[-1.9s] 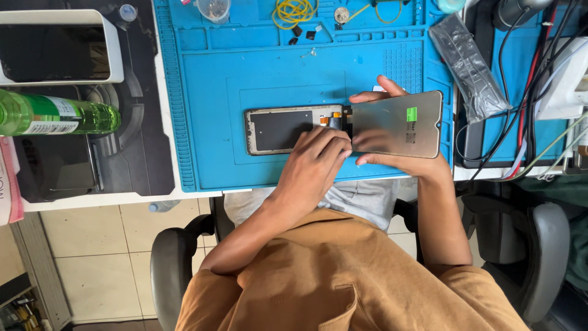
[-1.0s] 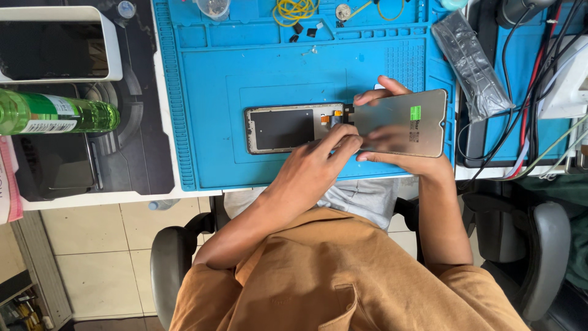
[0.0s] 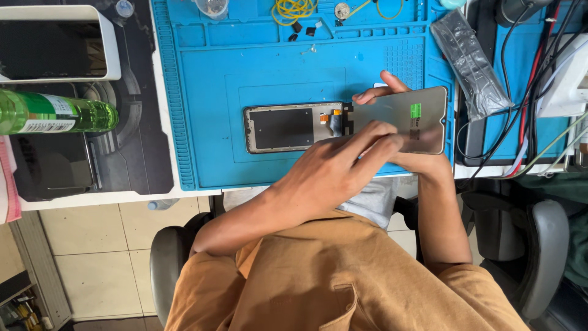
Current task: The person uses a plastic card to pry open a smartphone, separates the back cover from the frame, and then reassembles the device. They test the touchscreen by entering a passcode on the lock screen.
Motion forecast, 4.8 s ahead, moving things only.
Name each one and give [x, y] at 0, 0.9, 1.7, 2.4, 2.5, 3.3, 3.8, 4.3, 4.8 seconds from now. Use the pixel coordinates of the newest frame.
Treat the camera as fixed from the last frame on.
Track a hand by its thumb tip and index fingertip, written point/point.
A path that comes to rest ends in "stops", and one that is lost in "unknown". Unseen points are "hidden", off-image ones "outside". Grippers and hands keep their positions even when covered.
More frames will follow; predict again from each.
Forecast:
phone display panel: [401, 120] [399, 107] [363, 116] [383, 107] [383, 107] [402, 117] [402, 120] stops
thin adhesive backing strip: hidden [439, 133] [497, 112] hidden hidden hidden [325, 28] stops
left hand: [368, 161]/[393, 139] [429, 140]/[462, 132] [480, 119]/[521, 113] [564, 116]/[580, 109] [577, 118]/outside [386, 6]/[378, 4] [322, 32]/[318, 29] [299, 29]/[321, 23] [314, 39]/[322, 15]
right hand: [362, 149]/[387, 77] [426, 114]/[385, 82] [409, 111]/[384, 71] [408, 102]/[385, 68] [411, 104]/[385, 69] [361, 153]/[387, 75] [360, 156]/[389, 71] stops

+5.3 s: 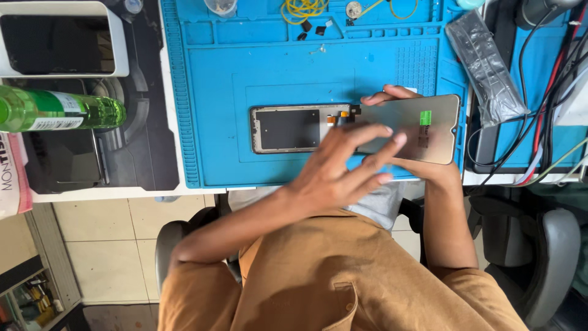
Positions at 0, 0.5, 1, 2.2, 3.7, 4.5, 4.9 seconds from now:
smartphone body: [301, 129] [301, 129] [301, 129] [301, 129] [301, 129] [293, 111] [293, 106]
left hand: [389, 176]/[400, 142] [352, 157]/[358, 165] [333, 42]/[328, 33] [388, 160]/[404, 107] [302, 166]/[271, 86] [286, 156]/[264, 83] [287, 155]/[265, 86]

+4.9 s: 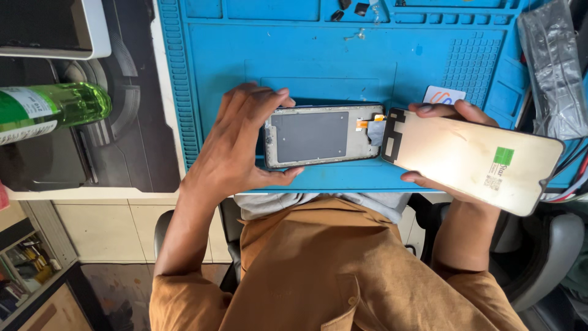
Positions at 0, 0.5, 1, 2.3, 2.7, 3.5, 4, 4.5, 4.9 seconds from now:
smartphone body: [324, 135] [324, 128] [310, 138] [309, 196] [365, 228] outside [429, 314] [403, 255] [404, 250]
phone display panel: [472, 156] [448, 164] [394, 160] [343, 140] [369, 151] [395, 160] [386, 159] [387, 149] [387, 146]
left hand: [302, 168]/[284, 94] [298, 168]/[294, 92] [307, 166]/[315, 74] [301, 180]/[266, 70] [357, 208]/[342, 112] [371, 207]/[388, 77] [322, 109]/[412, 56] [327, 89]/[415, 51] [331, 88]/[412, 49]
right hand: [407, 181]/[459, 104] [387, 178]/[433, 102] [369, 174]/[396, 103] [352, 171]/[371, 87] [362, 179]/[412, 93] [360, 188]/[443, 113] [397, 170]/[487, 108] [395, 182]/[477, 112] [372, 169]/[467, 107]

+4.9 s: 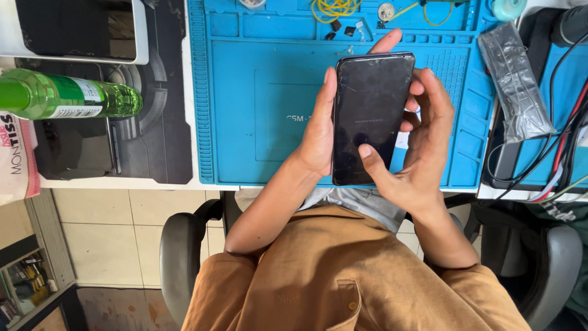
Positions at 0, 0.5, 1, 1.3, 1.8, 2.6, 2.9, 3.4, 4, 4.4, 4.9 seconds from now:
smartphone body: [370, 120] [370, 118] [317, 102] [298, 108] [251, 116] [277, 95] [306, 80] [373, 72] [384, 67] stops
phone display panel: [371, 120] [371, 118] [318, 102] [298, 108] [252, 115] [278, 94] [307, 80] [374, 72] [385, 67] [383, 66] [391, 67]
left hand: [325, 66]/[386, 47] [322, 62]/[382, 41] [253, 72]/[321, 43] [245, 98]/[297, 52] [208, 124]/[249, 66] [228, 103]/[284, 50] [253, 87]/[323, 38] [310, 70]/[400, 32] [330, 75]/[404, 32] [328, 72]/[403, 34] [376, 119]/[380, 34]
right hand: [362, 147]/[429, 82] [360, 152]/[433, 84] [380, 150]/[361, 90] [363, 149]/[336, 92] [311, 153]/[289, 96] [338, 141]/[318, 84] [376, 134]/[351, 71] [428, 126]/[417, 79] [362, 130]/[431, 80] [369, 132]/[431, 78] [357, 141]/[410, 69]

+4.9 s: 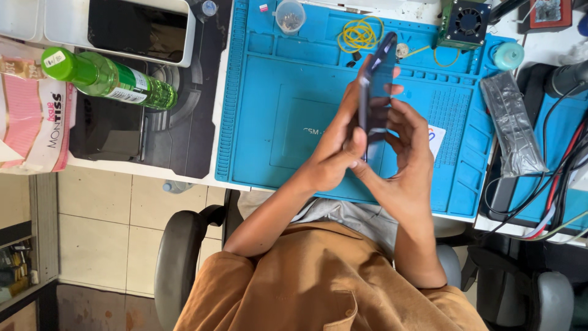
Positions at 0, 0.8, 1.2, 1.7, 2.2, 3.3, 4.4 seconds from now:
smartphone body: [372, 96] [388, 159] [407, 156] [394, 152] [399, 152] [397, 150] [342, 116]
phone display panel: [379, 97] [412, 159] [444, 159] [429, 158] [434, 160] [418, 152] [343, 115]
left hand: [362, 136]/[371, 70] [384, 187]/[397, 122] [402, 187]/[418, 121] [386, 184]/[398, 114] [390, 185]/[407, 113] [384, 180]/[419, 112] [321, 106]/[317, 52]
right hand: [348, 161]/[396, 102] [375, 185]/[390, 133] [393, 185]/[413, 141] [395, 187]/[413, 130] [395, 187]/[412, 133] [373, 178]/[395, 132] [367, 151]/[371, 108]

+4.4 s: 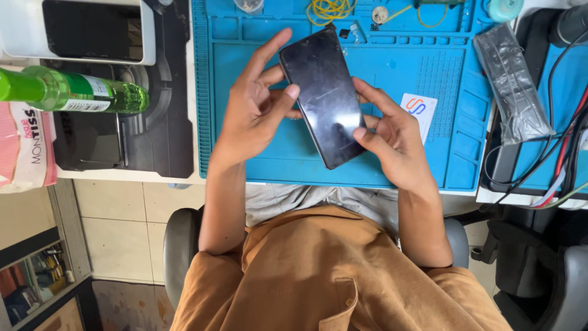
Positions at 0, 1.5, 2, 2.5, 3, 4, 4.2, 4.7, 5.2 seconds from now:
smartphone body: [323, 98] [356, 72] [357, 72] [357, 73] [350, 74] [348, 75] [355, 74] [358, 75] [350, 74]
phone display panel: [324, 97] [357, 72] [358, 72] [358, 73] [351, 74] [349, 75] [356, 74] [359, 75] [351, 74]
left hand: [297, 91]/[285, 30] [322, 94]/[309, 47] [323, 94]/[310, 47] [323, 100]/[310, 50] [329, 102]/[304, 47] [354, 102]/[306, 46] [343, 107]/[308, 48] [337, 112]/[309, 49] [350, 111]/[307, 45]
right hand: [355, 133]/[356, 84] [350, 129]/[392, 67] [349, 130]/[392, 68] [353, 132]/[392, 68] [346, 138]/[388, 75] [344, 142]/[387, 80] [350, 139]/[392, 78] [354, 137]/[394, 75] [350, 138]/[389, 74]

